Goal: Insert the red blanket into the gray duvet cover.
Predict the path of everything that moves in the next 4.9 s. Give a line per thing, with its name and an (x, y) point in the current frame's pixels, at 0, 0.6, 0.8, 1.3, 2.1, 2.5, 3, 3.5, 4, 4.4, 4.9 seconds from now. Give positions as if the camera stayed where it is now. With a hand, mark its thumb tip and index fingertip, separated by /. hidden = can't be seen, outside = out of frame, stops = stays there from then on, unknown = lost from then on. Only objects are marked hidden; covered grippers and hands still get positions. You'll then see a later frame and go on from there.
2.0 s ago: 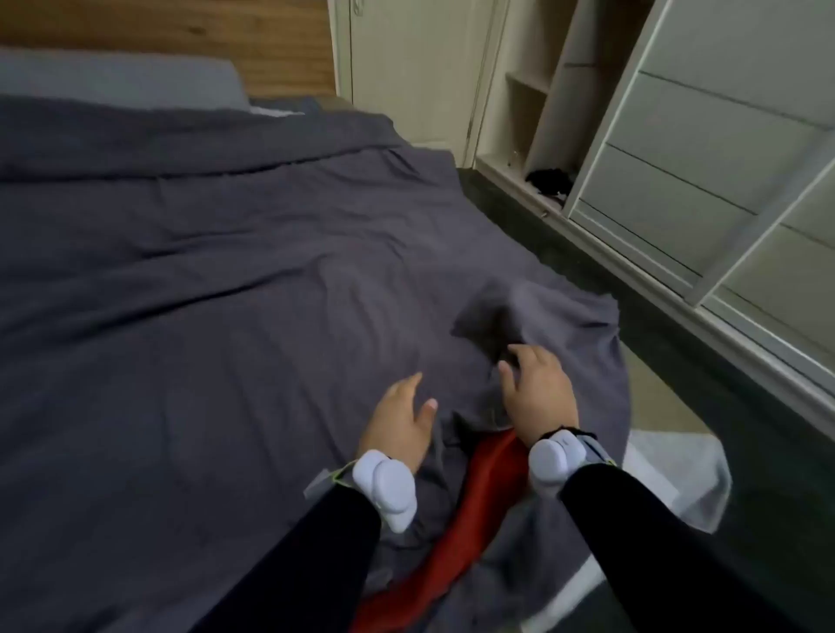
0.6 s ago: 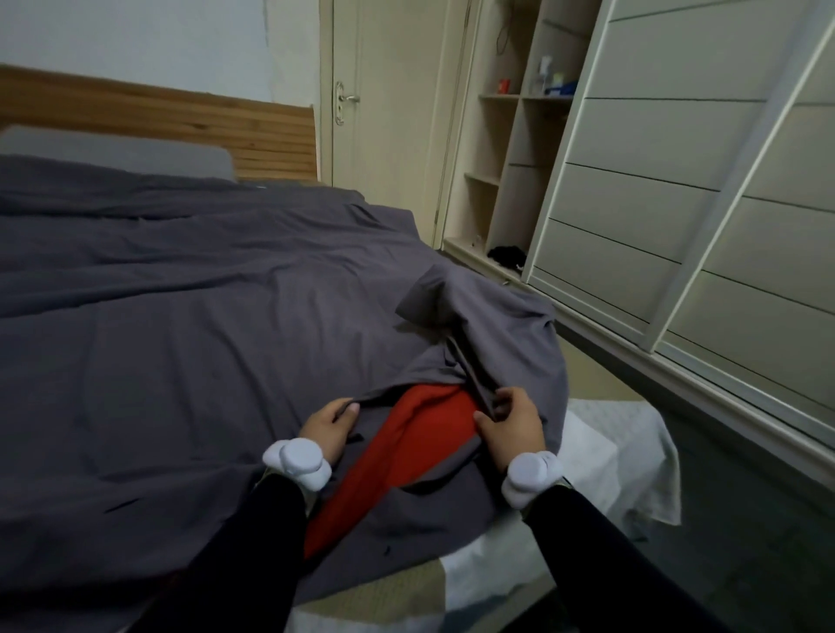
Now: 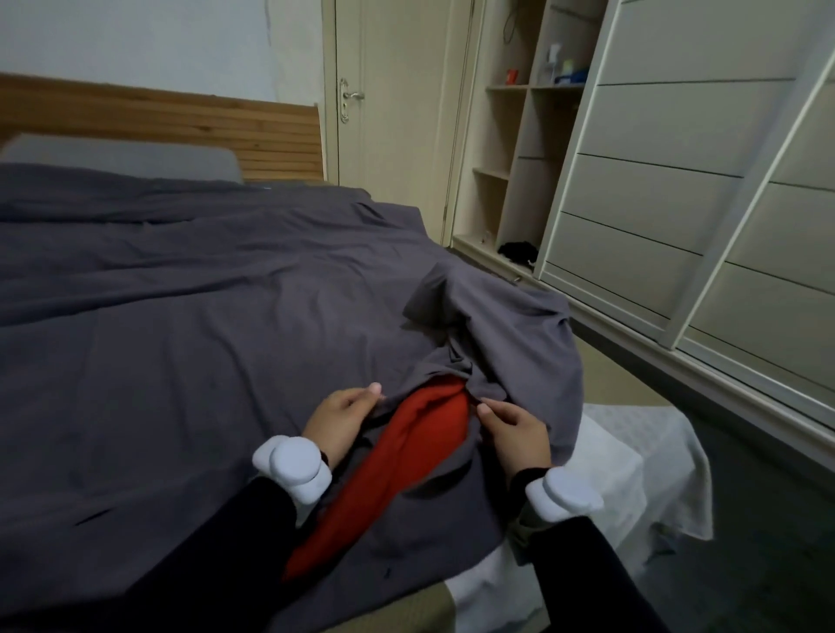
gray duvet cover: (248, 346) (268, 340) (266, 342) (271, 345) (259, 345) stops
left hand: (378, 383)/(388, 395) (424, 349)/(420, 365) (403, 338)/(409, 352) (413, 387)/(414, 381) (401, 381)/(403, 373) (411, 385)/(407, 371) (423, 397)/(422, 380) (421, 395)/(425, 377) (394, 373)/(419, 375) (418, 402)/(419, 394) (440, 412)/(443, 409)
right hand: (482, 407)/(477, 403) (491, 385)/(497, 398) (494, 356)/(497, 369) (472, 383)/(469, 385) (449, 403)/(428, 393) (440, 419)/(441, 411) (427, 413)/(426, 405) (431, 382)/(430, 389) (430, 388)/(430, 395) (437, 387)/(433, 391) (436, 378)/(443, 399)

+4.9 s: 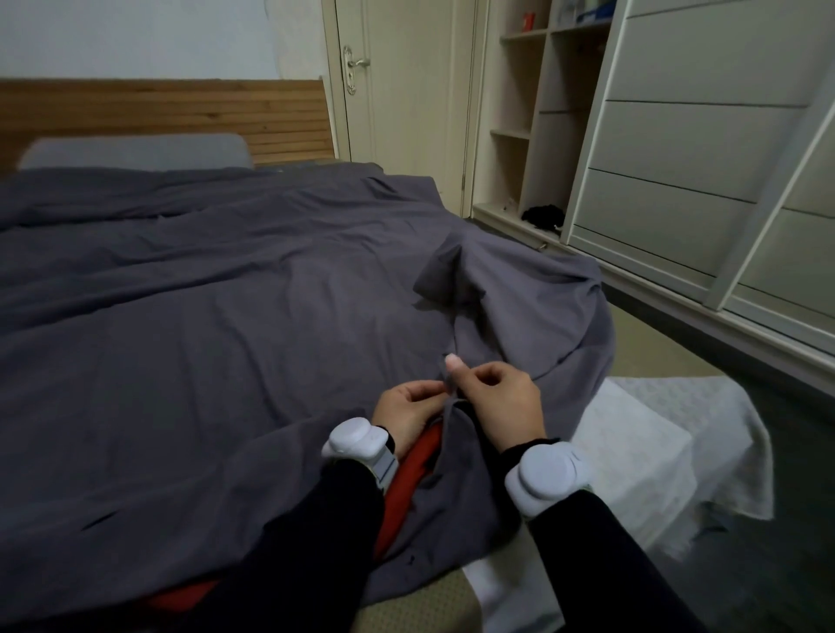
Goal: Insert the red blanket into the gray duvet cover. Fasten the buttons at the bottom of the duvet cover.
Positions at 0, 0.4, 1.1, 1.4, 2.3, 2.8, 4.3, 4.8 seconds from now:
gray duvet cover: (264, 333) (265, 334) (234, 349) (209, 355) (258, 334) (260, 337) (173, 361) (153, 360)
left hand: (458, 396)/(461, 392) (442, 391)/(446, 384) (412, 415)/(416, 407) (416, 422)/(431, 402) (452, 370)/(442, 379) (455, 371)/(439, 388) (332, 458)/(353, 463) (326, 453)/(334, 430)
right hand: (452, 359)/(461, 381) (455, 379)/(465, 391) (485, 372)/(489, 374) (472, 386)/(476, 389) (458, 378)/(461, 381) (460, 382)/(463, 380) (347, 500)/(375, 489) (366, 459)/(372, 452)

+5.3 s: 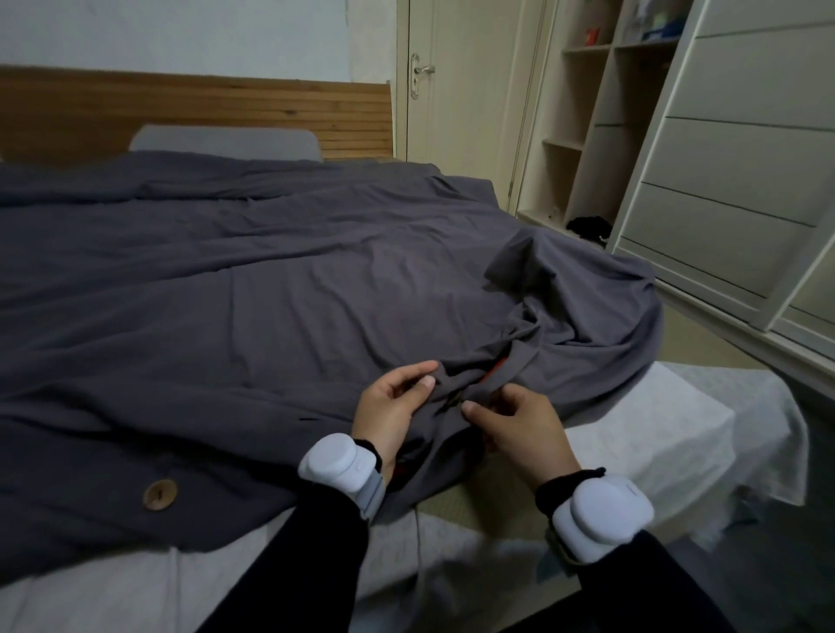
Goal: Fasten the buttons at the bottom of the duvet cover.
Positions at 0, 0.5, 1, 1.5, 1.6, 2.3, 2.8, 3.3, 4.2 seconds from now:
left hand: (434, 382)/(440, 363) (427, 399)/(420, 352) (412, 370)/(416, 354) (422, 366)/(428, 351) (407, 366)/(424, 352) (413, 378)/(426, 367) (412, 377)/(424, 364) (440, 396)/(439, 388) (439, 390)/(441, 404)
right hand: (463, 400)/(476, 412) (447, 399)/(459, 403) (479, 374)/(486, 379) (444, 396)/(442, 398) (443, 394)/(441, 397) (453, 381)/(449, 384) (440, 394)/(438, 393) (449, 397)/(443, 399) (452, 389)/(447, 399)

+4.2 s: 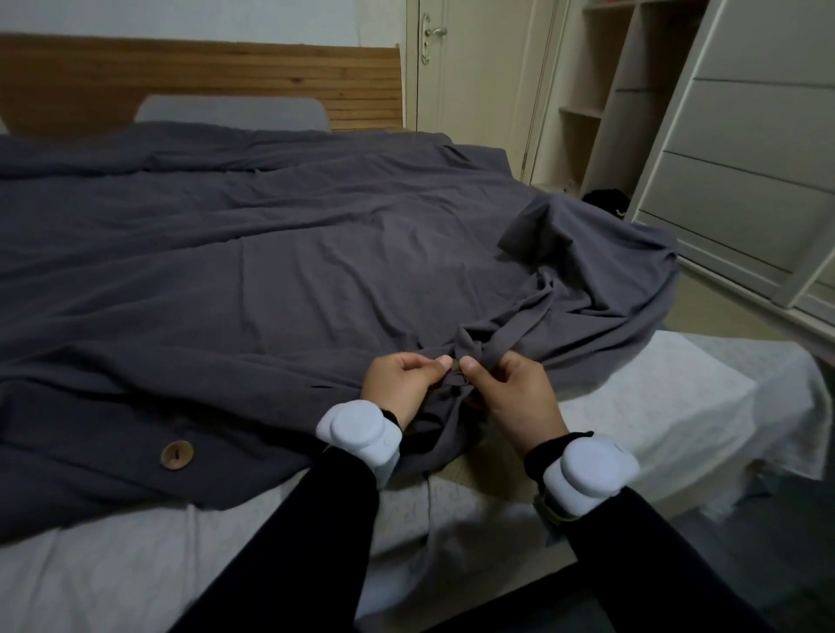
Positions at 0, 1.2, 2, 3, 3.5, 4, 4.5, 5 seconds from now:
gray duvet cover: (326, 266) (264, 271) (228, 275) stops
left hand: (452, 355)/(454, 369) (316, 367)/(281, 373) (318, 355)/(308, 368) (319, 389)/(320, 363) (329, 367)/(321, 379) (333, 361)/(334, 356) (316, 345)/(318, 366) (318, 351)/(323, 351)
right hand: (466, 355)/(460, 365) (471, 343)/(481, 357) (358, 453)/(389, 471) (334, 370)/(334, 375) (337, 362)/(337, 360) (338, 361)/(337, 361) (324, 374)/(327, 377) (318, 386)/(320, 390)

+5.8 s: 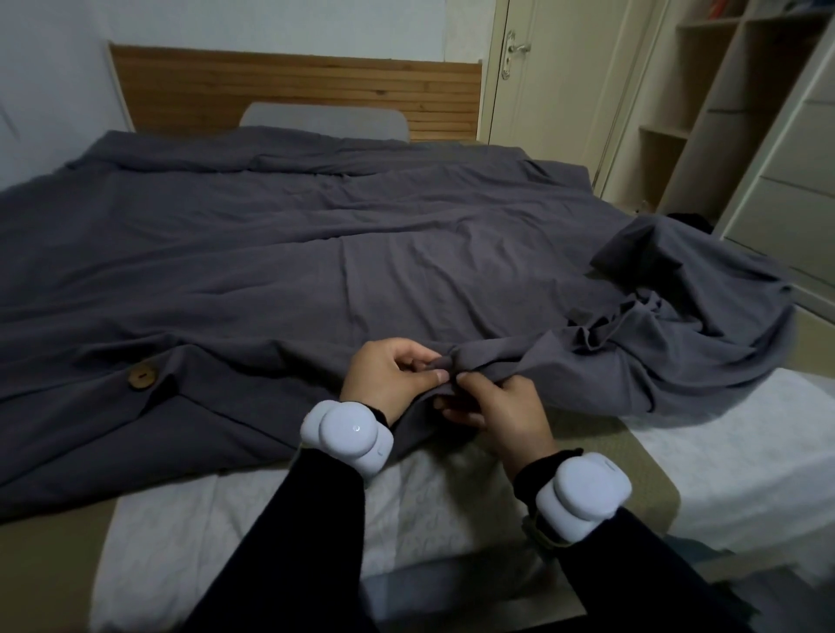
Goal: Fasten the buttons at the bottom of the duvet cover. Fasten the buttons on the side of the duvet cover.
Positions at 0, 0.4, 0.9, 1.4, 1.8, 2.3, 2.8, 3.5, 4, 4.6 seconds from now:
gray duvet cover: (378, 270) (380, 270) (380, 270) (379, 269) (377, 269) (377, 270) (376, 270) (383, 271) (327, 271) (279, 275)
left hand: (449, 374)/(443, 361) (457, 377)/(446, 363) (458, 365)/(453, 363) (445, 369)/(442, 354) (451, 373)/(449, 365) (449, 373)/(451, 370) (447, 364)/(451, 368) (452, 351)/(452, 356) (313, 363)/(297, 357) (279, 382)/(268, 387)
right hand: (459, 372)/(444, 370) (466, 357)/(456, 365) (466, 358)/(454, 367) (466, 366)/(451, 368) (456, 361)/(452, 365) (466, 365)/(459, 368) (462, 362)/(454, 367) (462, 352)/(451, 349) (487, 320)/(484, 316) (339, 377)/(343, 371)

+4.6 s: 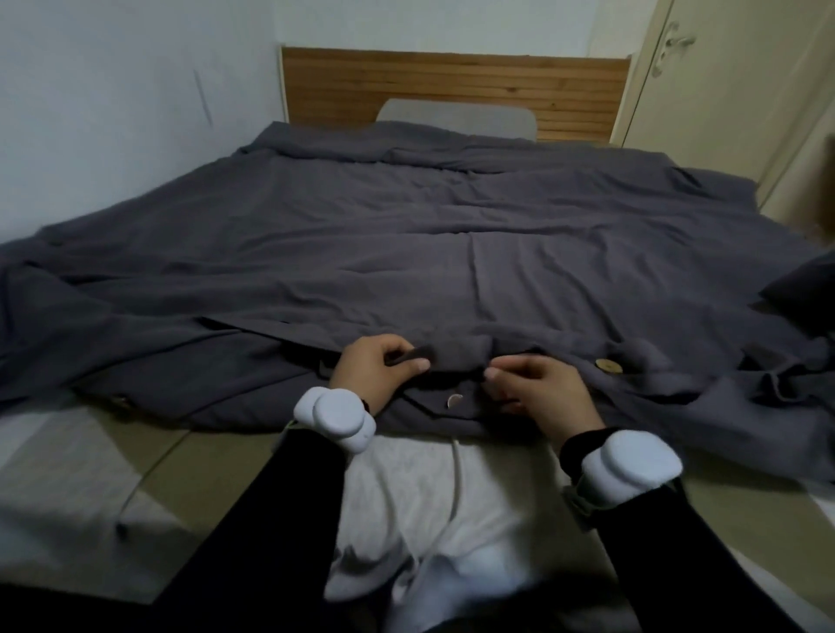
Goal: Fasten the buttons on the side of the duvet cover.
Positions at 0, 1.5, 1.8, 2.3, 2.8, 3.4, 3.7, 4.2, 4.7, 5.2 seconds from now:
gray duvet cover: (444, 264) (438, 263) (439, 263) (440, 263) (439, 265) (441, 266) (434, 265) (394, 269) (392, 253) (393, 252)
left hand: (429, 363)/(419, 365) (434, 369)/(439, 358) (435, 377)/(438, 368) (449, 383)/(447, 376) (439, 364)/(439, 373) (433, 358)/(442, 365) (335, 362)/(364, 341) (290, 350)/(295, 351) (309, 317)/(305, 318) (281, 337)/(282, 338)
right hand: (485, 369)/(485, 364) (452, 386)/(455, 376) (453, 384)/(455, 377) (459, 372)/(468, 373) (459, 370)/(471, 370) (460, 375)/(470, 372) (480, 356)/(486, 358) (332, 407)/(332, 422) (329, 363)/(336, 344) (306, 370)/(321, 354)

